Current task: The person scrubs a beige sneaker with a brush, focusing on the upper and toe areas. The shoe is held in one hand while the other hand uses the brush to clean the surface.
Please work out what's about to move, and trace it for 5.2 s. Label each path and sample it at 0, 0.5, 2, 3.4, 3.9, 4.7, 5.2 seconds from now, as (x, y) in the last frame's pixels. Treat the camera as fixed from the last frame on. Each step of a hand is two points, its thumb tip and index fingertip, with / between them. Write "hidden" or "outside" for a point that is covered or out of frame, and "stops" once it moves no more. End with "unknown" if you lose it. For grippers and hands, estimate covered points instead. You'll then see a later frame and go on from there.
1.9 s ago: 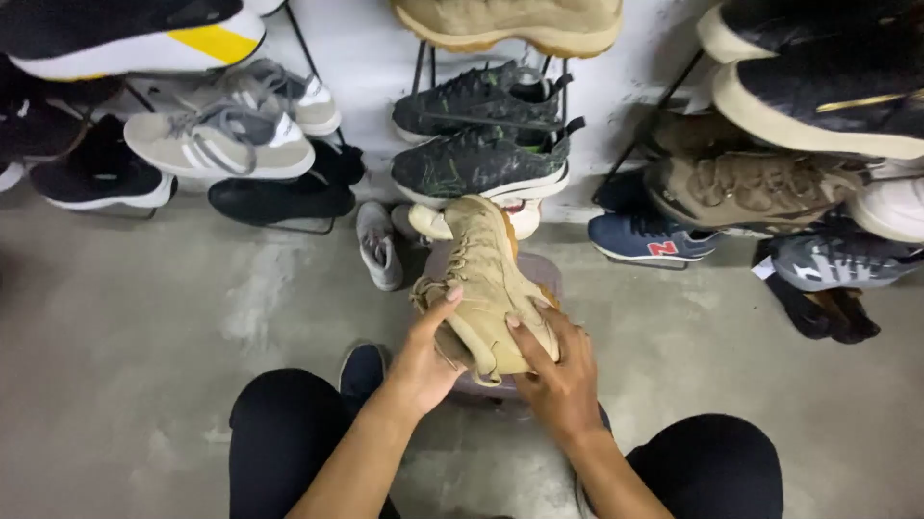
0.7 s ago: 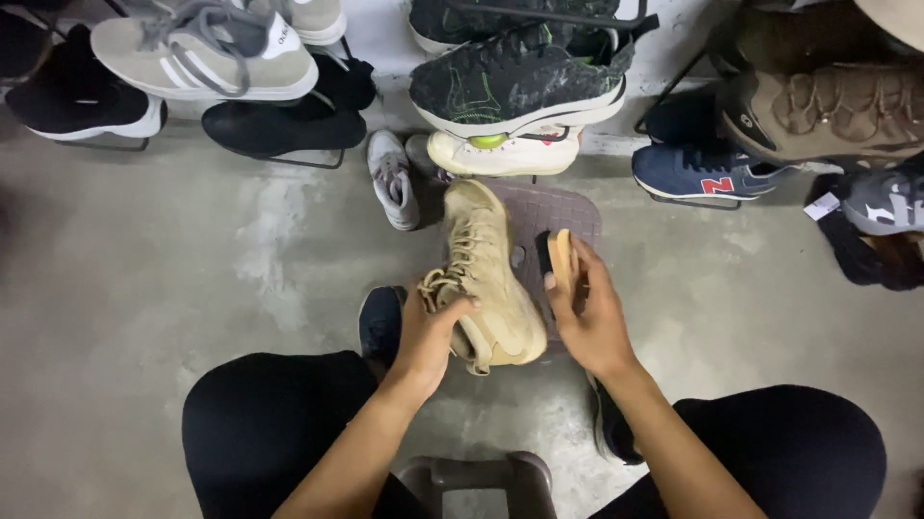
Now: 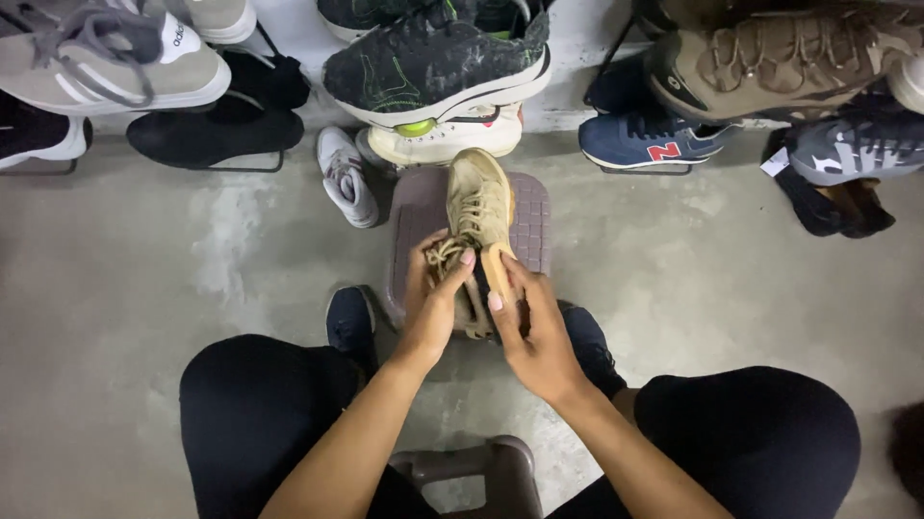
wooden shoe brush: (495, 278) (509, 274) (479, 264) (515, 307) (515, 309) (502, 327) (508, 325)
left hand: (472, 252)/(447, 231) (475, 249)/(442, 227) (443, 275)/(444, 244) (473, 257)/(469, 232) (482, 264)/(464, 235) stops
right hand: (497, 300)/(506, 255) (500, 289)/(516, 246) (477, 276)/(491, 242) (509, 324)/(529, 297) (500, 318)/(523, 302) (487, 337)/(513, 316) (490, 339)/(520, 316)

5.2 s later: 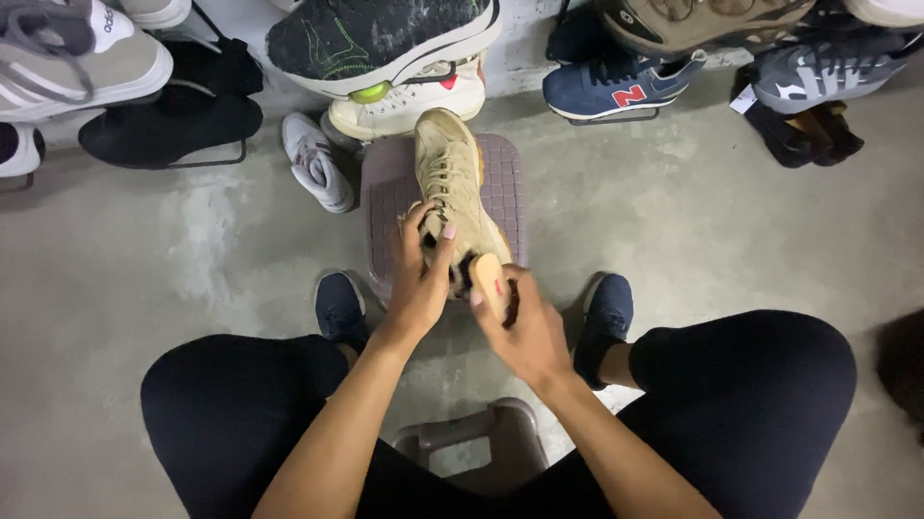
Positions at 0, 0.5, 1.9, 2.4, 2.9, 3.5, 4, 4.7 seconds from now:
beige high-top sneaker: (455, 202) (454, 202) (450, 203) (449, 202) (445, 202) (441, 206) (442, 205) (435, 205)
wooden shoe brush: (489, 284) (496, 278) (485, 274) (484, 273) (493, 265) (481, 273) (489, 264) (483, 258)
left hand: (450, 222)/(430, 197) (448, 224)/(432, 199) (442, 223)/(427, 199) (442, 223)/(426, 197) (440, 226)/(423, 200) (429, 234)/(416, 206) (434, 239)/(415, 214) (460, 224)/(393, 208)
right hand: (472, 299)/(502, 275) (480, 288)/(508, 274) (467, 285)/(495, 260) (466, 284)/(494, 259) (475, 270)/(501, 251) (467, 282)/(493, 254) (474, 272)/(499, 249) (467, 267)/(498, 241)

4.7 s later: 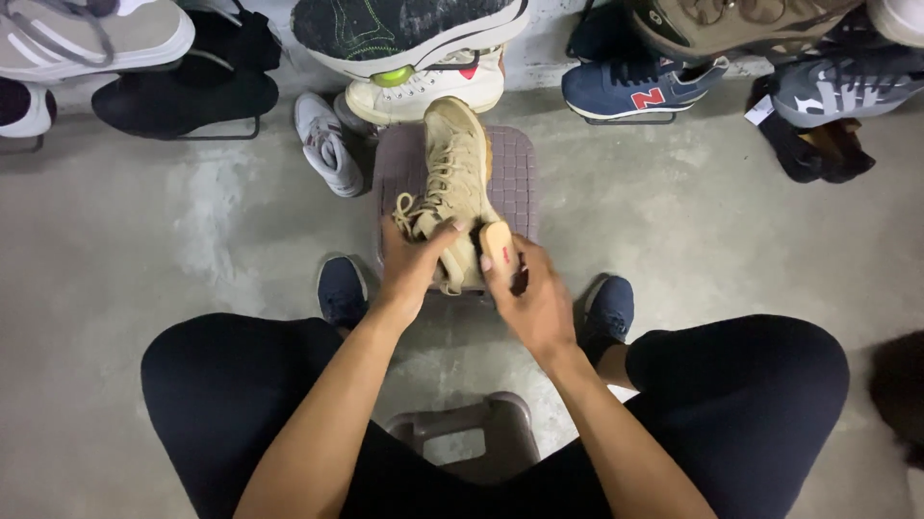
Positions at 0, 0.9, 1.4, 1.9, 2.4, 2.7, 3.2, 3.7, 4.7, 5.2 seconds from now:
beige high-top sneaker: (455, 196) (460, 193) (488, 167) (493, 161) (480, 167) (474, 167) (483, 175) (479, 170) (490, 178) (488, 177)
wooden shoe brush: (498, 252) (516, 227) (550, 214) (553, 209) (526, 219) (539, 214) (512, 233) (511, 233) (535, 222) (516, 230)
left hand: (480, 217)/(412, 196) (462, 225)/(424, 196) (489, 205)/(438, 174) (493, 200)/(450, 176) (477, 205)/(430, 176) (480, 201)/(434, 175) (468, 209)/(430, 186) (465, 204)/(427, 185) (470, 224)/(434, 194) (472, 221)/(439, 197)
right hand: (483, 260)/(514, 237) (500, 232)/(527, 213) (536, 217)/(559, 194) (537, 213)/(558, 193) (516, 228)/(539, 199) (527, 225)/(555, 195) (502, 249)/(535, 199) (499, 251)/(536, 203) (524, 240)/(556, 199) (506, 247)/(537, 202)

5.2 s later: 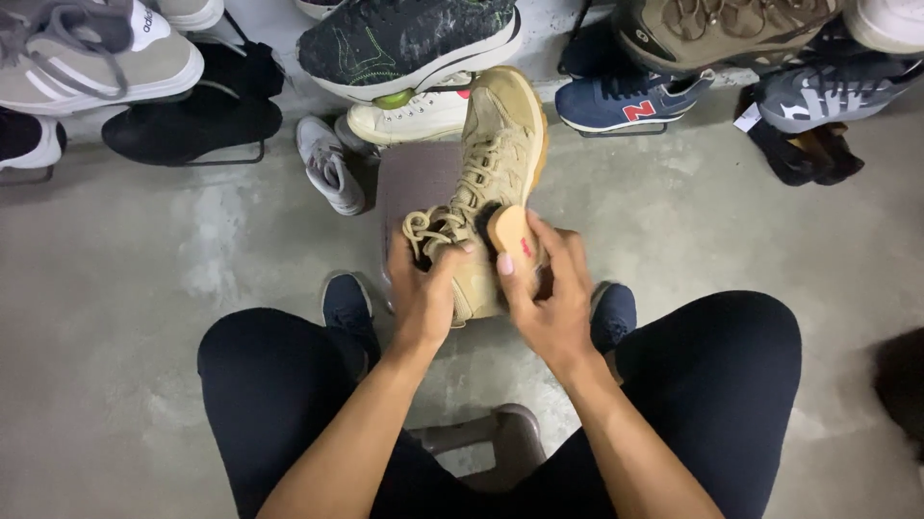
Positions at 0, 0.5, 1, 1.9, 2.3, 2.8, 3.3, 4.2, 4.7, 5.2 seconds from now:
beige high-top sneaker: (487, 193) (485, 195) (490, 202) (502, 227) (468, 242) (471, 241) (468, 237) (503, 216) (519, 164) (543, 154)
wooden shoe brush: (515, 242) (531, 230) (515, 242) (551, 220) (517, 232) (514, 235) (521, 233) (533, 223) (569, 143) (580, 133)
left hand: (473, 235)/(440, 214) (477, 240)/(439, 215) (481, 242)/(445, 219) (493, 257)/(456, 228) (468, 244)/(435, 232) (479, 262)/(474, 233) (482, 287)/(458, 224) (506, 235)/(461, 189) (519, 209)/(472, 163) (544, 197)/(499, 157)
right hand: (506, 259)/(534, 215) (523, 244)/(551, 209) (506, 258)/(536, 215) (537, 236)/(573, 201) (504, 244)/(533, 214) (500, 249)/(526, 217) (504, 250)/(535, 217) (526, 238)/(550, 201) (563, 172)/(591, 117) (572, 156)/(600, 111)

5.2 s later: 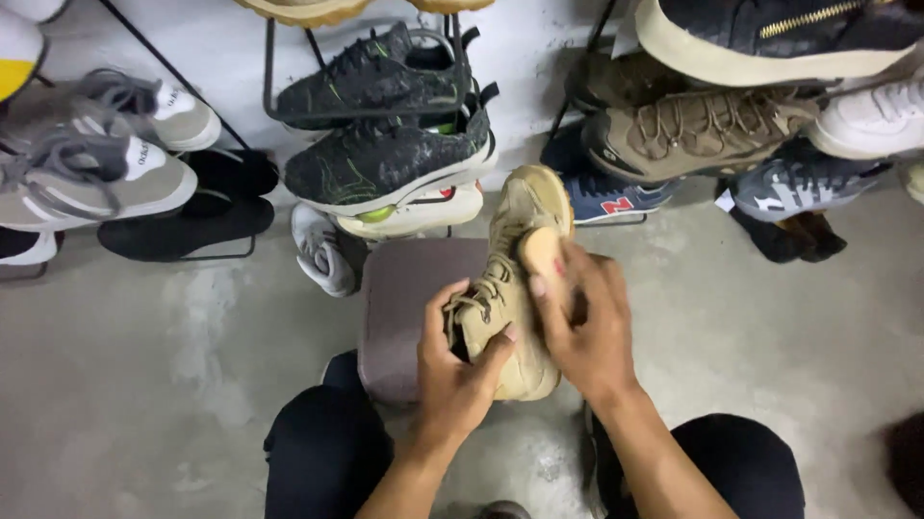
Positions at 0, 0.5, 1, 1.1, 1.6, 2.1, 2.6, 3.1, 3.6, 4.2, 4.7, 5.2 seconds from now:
beige high-top sneaker: (511, 285) (518, 296) (506, 306) (508, 310) (505, 323) (500, 327) (494, 345) (489, 354) (469, 357) (452, 362) stops
wooden shoe brush: (547, 264) (536, 297) (557, 278) (561, 278) (564, 304) (564, 301) (572, 299) (575, 295) (530, 313) (509, 320) (513, 325) (515, 324)
left hand: (512, 330)/(469, 286) (510, 339)/(475, 298) (497, 355)/(468, 313) (497, 359)/(469, 320) (487, 384)/(467, 340) (483, 387)/(461, 348) (472, 400)/(461, 355) (461, 405)/(455, 365) (463, 402)/(461, 370) (446, 410)/(452, 382) stops
right hand: (540, 286)/(566, 243) (531, 325)/(548, 274) (549, 300)/(577, 260) (553, 301)/(580, 262) (540, 342)/(575, 280) (550, 325)/(574, 280) (563, 317)/(589, 284) (553, 310)/(587, 283) (525, 331)/(541, 305) (513, 345)/(518, 312) (515, 349)/(526, 321) (511, 339)/(526, 314)

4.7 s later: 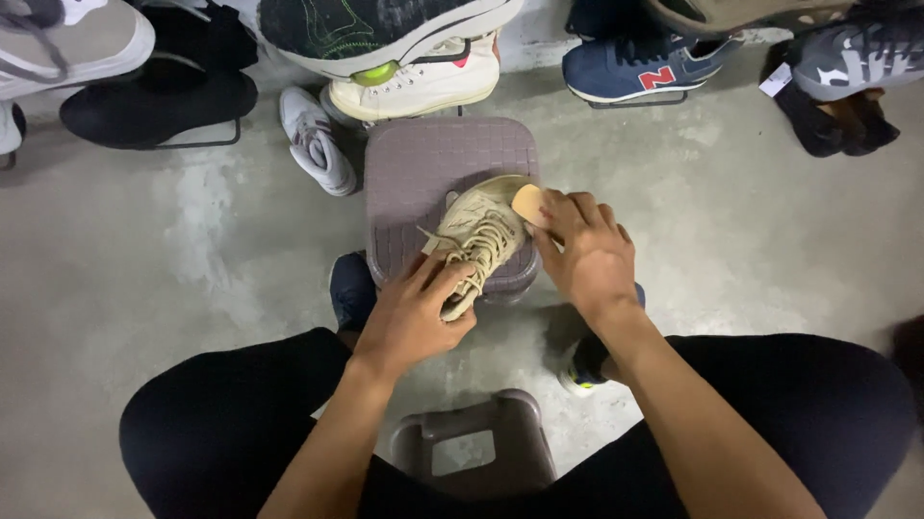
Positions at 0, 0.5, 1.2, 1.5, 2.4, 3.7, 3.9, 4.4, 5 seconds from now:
wooden shoe brush: (536, 209) (538, 208) (544, 215) (534, 224) (521, 224) (563, 199) (549, 208) (549, 205) (563, 174)
left hand: (467, 296)/(477, 269) (465, 298)/(475, 262) (474, 281)/(463, 241) (472, 278)/(463, 240) (465, 263)/(449, 227) (462, 240)/(436, 217) stops
right hand: (538, 236)/(551, 204) (534, 224)/(550, 197) (530, 230)/(558, 206) (521, 244)/(546, 213) (514, 238)/(535, 205) (549, 216)/(576, 179) (541, 231)/(563, 193) (539, 226)/(564, 188) (550, 198)/(573, 165)

